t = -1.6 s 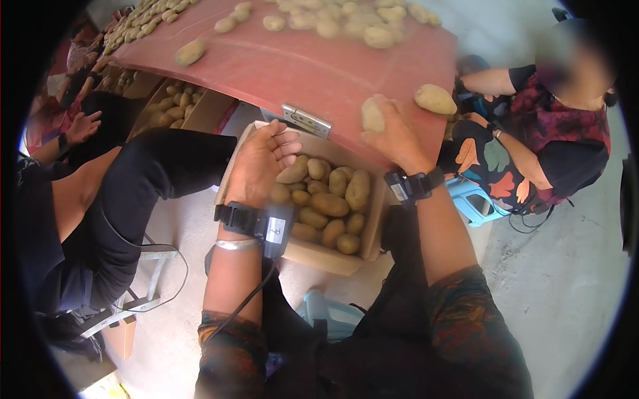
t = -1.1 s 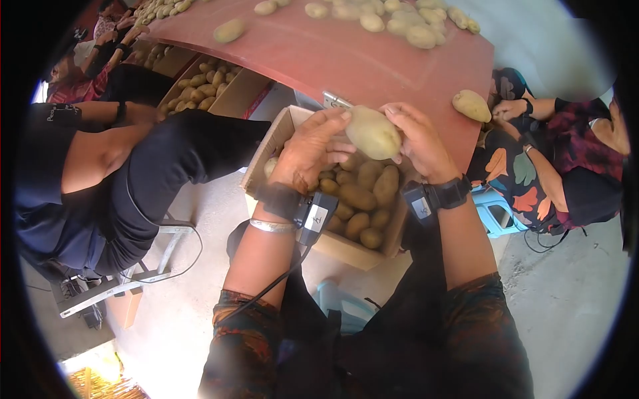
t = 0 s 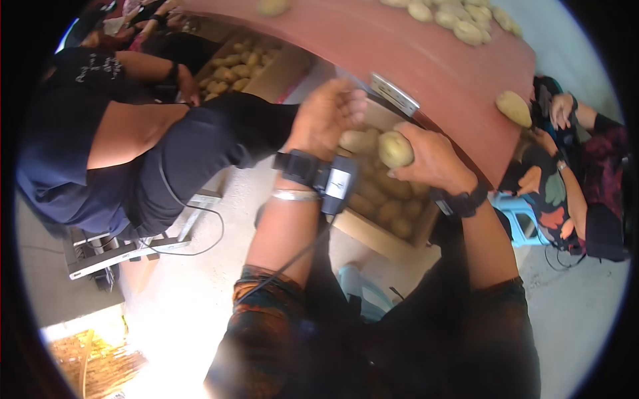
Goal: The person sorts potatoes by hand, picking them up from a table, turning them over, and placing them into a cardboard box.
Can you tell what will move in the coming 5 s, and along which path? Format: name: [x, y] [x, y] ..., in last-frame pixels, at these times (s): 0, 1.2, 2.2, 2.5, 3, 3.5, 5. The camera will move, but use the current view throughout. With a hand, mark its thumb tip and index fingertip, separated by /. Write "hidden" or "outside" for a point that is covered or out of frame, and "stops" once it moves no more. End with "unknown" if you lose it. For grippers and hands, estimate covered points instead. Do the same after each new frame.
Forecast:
large tapered yellow potato: [514, 108] [510, 107] [438, 92] [421, 96] [375, 147] [375, 147] hidden
large blemished potato: [467, 33] [467, 33] [467, 33] [467, 33] [467, 33] [467, 33] [402, 12]
left hand: [341, 78]/[352, 86] [349, 83]/[358, 92] [339, 76]/[351, 84] [335, 73]/[349, 82] [333, 77]/[348, 83] [330, 74]/[343, 79] [316, 65]/[330, 75]
right hand: [393, 174]/[395, 135] [506, 121]/[521, 97] [438, 109]/[433, 68] [423, 121]/[418, 69] [391, 141]/[381, 105] unknown

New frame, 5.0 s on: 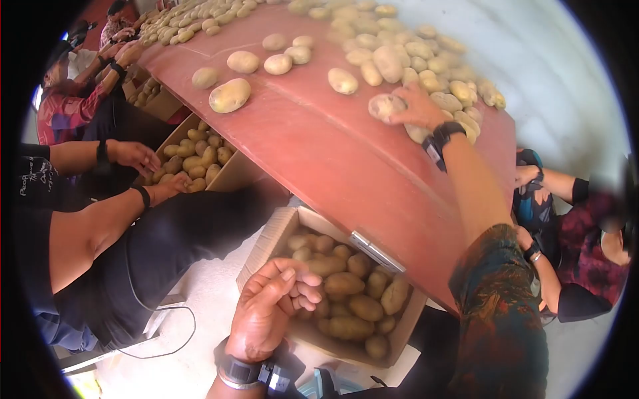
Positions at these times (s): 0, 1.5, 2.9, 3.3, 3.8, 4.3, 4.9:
large blemished potato: [386, 107] [417, 178] stops
long pale potato: hidden [425, 144] [418, 143] [421, 147] [426, 153] [430, 159] [430, 159]
light oval potato: [342, 81] [342, 81] [342, 81] [339, 81] [346, 127] [375, 193] [411, 295]
plump tan potato: hidden [465, 120] hidden hidden hidden [480, 196] [480, 196]
left hand: [286, 270]/[304, 272] [295, 273]/[309, 271] [316, 271]/[326, 271] [294, 278]/[312, 277] [294, 277]/[313, 278] [357, 268]/[370, 266] [377, 273]/[385, 263]
right hand: [391, 123]/[395, 97] [460, 121]/[468, 110] [414, 155]/[409, 135] [345, 90]/[346, 70] [354, 151]/[345, 138] [376, 238]/[372, 220] [404, 324]/[405, 287]

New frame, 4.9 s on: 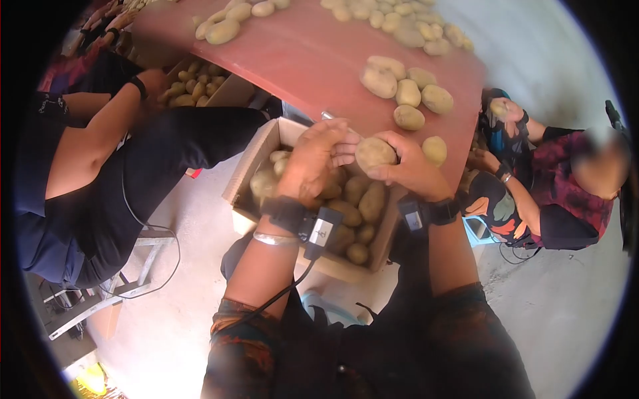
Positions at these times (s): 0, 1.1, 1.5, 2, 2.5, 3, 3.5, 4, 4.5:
smooth yellow potato: [433, 151] [433, 151] [433, 151] [433, 151] [433, 151] [433, 151] [433, 151] [430, 153] [370, 154]
left hand: [341, 125]/[348, 124] [394, 177]/[394, 168] [391, 183]/[392, 162] [392, 179]/[392, 173] [391, 175]/[396, 161] [397, 210]/[396, 216] [328, 124]/[335, 128] [353, 135]/[358, 141] [364, 133]/[368, 145]
right hand: [371, 173]/[369, 147] [368, 174]/[366, 137] [357, 165]/[359, 131] [358, 165]/[364, 130] [371, 157]/[374, 128] [373, 160]/[373, 144] [370, 163]/[369, 139] [424, 145]/[432, 130] [372, 174]/[369, 129]

